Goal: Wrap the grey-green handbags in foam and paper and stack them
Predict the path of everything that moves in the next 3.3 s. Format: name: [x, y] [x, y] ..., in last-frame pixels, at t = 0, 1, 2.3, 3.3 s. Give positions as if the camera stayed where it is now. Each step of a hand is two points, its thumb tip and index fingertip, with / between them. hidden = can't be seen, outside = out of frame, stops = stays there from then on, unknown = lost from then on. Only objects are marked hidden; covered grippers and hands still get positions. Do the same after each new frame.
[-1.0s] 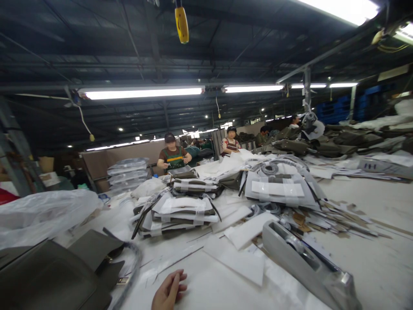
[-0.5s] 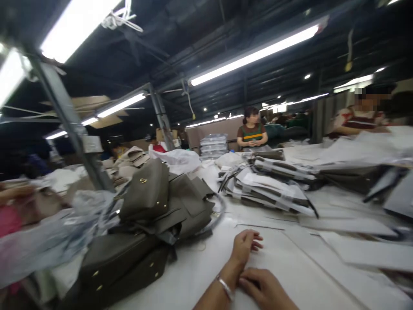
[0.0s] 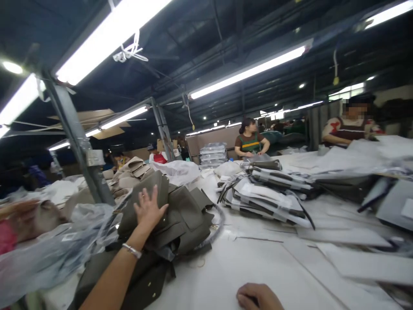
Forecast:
grey-green handbag with gold clasp: [143, 205] [196, 198] outside outside
left hand: [168, 201]/[157, 186] [174, 223]/[182, 202] outside outside

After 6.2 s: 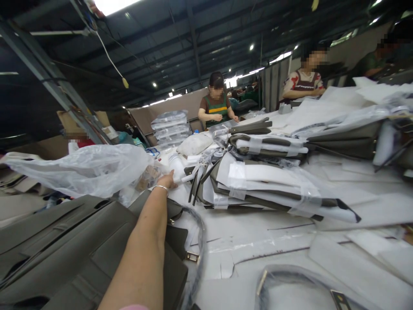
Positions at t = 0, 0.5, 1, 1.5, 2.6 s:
bunch of white foam sheets: [177, 169] [171, 166] outside hidden hidden
left hand: [178, 181]/[174, 176] [158, 152]/[152, 153] [5, 187]/[38, 147] unknown

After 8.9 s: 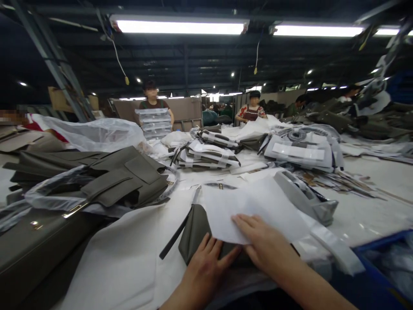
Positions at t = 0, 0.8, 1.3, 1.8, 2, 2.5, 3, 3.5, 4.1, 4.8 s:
translucent white paper sheet: [252, 214] [236, 219] [253, 214] [230, 227] [230, 230] [228, 228] [229, 229] stops
right hand: [251, 246]/[233, 219] [244, 242]/[236, 237] [238, 225]/[230, 218] [226, 255]/[210, 244] [227, 231]/[214, 226] [225, 241]/[213, 226] [224, 247]/[212, 225] [230, 236]/[223, 220] [237, 233]/[230, 236] [237, 239]/[229, 242]

